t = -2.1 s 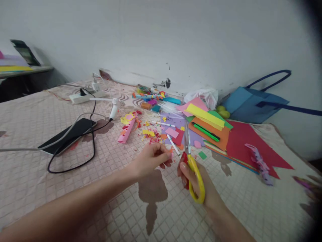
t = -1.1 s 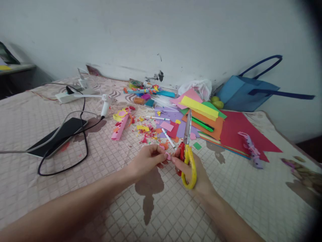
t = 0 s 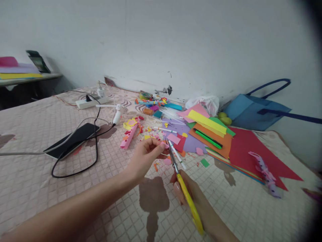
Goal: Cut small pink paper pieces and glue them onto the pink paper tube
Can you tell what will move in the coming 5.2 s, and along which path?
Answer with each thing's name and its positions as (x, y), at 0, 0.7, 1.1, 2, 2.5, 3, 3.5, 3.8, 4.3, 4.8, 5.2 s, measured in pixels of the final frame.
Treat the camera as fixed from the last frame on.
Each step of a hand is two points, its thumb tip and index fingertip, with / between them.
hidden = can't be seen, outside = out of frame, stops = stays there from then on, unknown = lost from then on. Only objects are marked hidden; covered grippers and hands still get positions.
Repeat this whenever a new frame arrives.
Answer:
yellow and red handled scissors: (179, 176) (177, 175) (177, 175) (178, 176) (177, 175) (178, 175) (181, 174) (188, 174) (191, 172) (199, 166) (195, 165)
small pink paper piece: (166, 146) (165, 146) (164, 146) (164, 146) (164, 146) (164, 145) (165, 145) (165, 146) (168, 151) (173, 162) (178, 170)
left hand: (167, 144)/(164, 149) (166, 145)/(164, 149) (166, 146)/(164, 149) (165, 145)/(163, 150) (164, 144)/(164, 149) (164, 143)/(164, 148) (166, 145)/(165, 149) (167, 147)/(164, 149) (171, 152)/(167, 155) (176, 162)/(174, 165) (174, 174)/(182, 173)
right hand: (170, 186)/(173, 188) (168, 182)/(176, 188) (167, 182)/(174, 187) (168, 184)/(174, 189) (168, 183)/(175, 188) (169, 184)/(177, 189) (172, 182)/(180, 189) (180, 181)/(185, 187) (186, 177)/(184, 183) (185, 174)/(189, 176) (180, 171)/(184, 172)

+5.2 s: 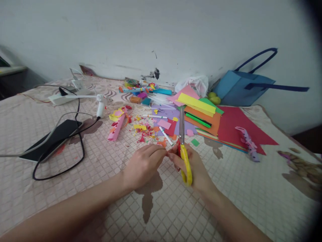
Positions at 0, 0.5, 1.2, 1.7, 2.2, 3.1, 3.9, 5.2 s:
yellow and red handled scissors: (183, 146) (182, 146) (181, 146) (176, 153) (170, 157) stops
small pink paper piece: (168, 153) (168, 153) (168, 156) (161, 139) (155, 130) stops
left hand: (163, 157)/(171, 155) (166, 154)/(171, 150) (170, 158)/(166, 159) (160, 139)/(158, 143) (154, 132)/(156, 137) (153, 132)/(156, 136) (153, 132)/(156, 136) (152, 131)/(154, 135)
right hand: (168, 154)/(174, 154) (169, 158)/(173, 155) (168, 155)/(173, 153) (167, 157)/(170, 168) (161, 160)/(164, 167) (157, 163)/(164, 167) (155, 165)/(164, 167) (158, 166)/(166, 168)

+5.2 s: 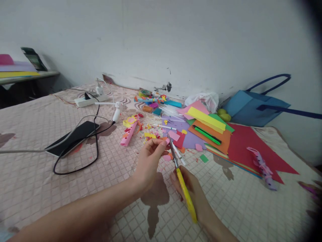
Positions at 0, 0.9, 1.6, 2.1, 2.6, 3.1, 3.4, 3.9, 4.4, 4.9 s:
yellow and red handled scissors: (178, 169) (192, 161) (197, 161) (197, 163) (183, 171) stops
small pink paper piece: (168, 141) (179, 174) (180, 169) (177, 160) (170, 145) stops
left hand: (166, 142)/(167, 145) (180, 173)/(176, 174) (182, 168)/(179, 171) (179, 160)/(175, 163) (170, 144)/(168, 149) (169, 144)/(168, 148) stops
right hand: (167, 177)/(174, 181) (179, 174)/(186, 171) (181, 169)/(187, 169) (186, 165)/(186, 172) (174, 176)/(178, 184) (173, 176)/(176, 183) (172, 176)/(177, 182) (172, 178)/(177, 183) (173, 179)/(179, 184) (173, 180)/(180, 185)

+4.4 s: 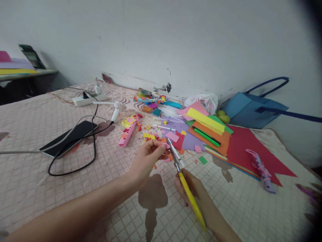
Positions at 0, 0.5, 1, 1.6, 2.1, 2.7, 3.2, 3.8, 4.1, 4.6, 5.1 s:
right hand: (171, 181)/(178, 186) (172, 182)/(178, 187) (172, 181)/(181, 188) (173, 182)/(180, 188) (173, 181)/(183, 189) (174, 183)/(183, 189) (177, 185)/(184, 189) (177, 183)/(184, 190) (177, 185)/(184, 190) (178, 178)/(183, 190) (176, 178)/(181, 190)

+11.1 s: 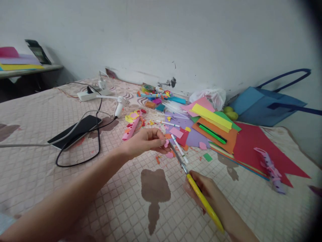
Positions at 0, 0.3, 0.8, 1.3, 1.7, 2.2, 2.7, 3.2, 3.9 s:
yellow and red handled scissors: (189, 175) (189, 176) (191, 177) (191, 179) (190, 180) (190, 180) (190, 181) (195, 171) (207, 152)
small pink paper piece: (167, 143) (165, 145) (165, 147) (164, 149) (163, 151) (163, 152) (162, 152) (164, 149) hidden
left hand: (168, 143)/(164, 143) (166, 144)/(164, 145) (166, 146)/(163, 146) (167, 149)/(163, 149) (166, 150)/(162, 151) (164, 152)/(162, 152) (165, 153)/(162, 153) (166, 150)/(162, 151) (169, 146)/(167, 148)
right hand: (183, 185)/(191, 192) (183, 185)/(191, 193) (183, 186)/(193, 196) (185, 193)/(189, 198) (183, 191)/(192, 199) (183, 191)/(191, 199) (182, 190)/(193, 199) (189, 177)/(194, 185) (209, 153)/(211, 150)

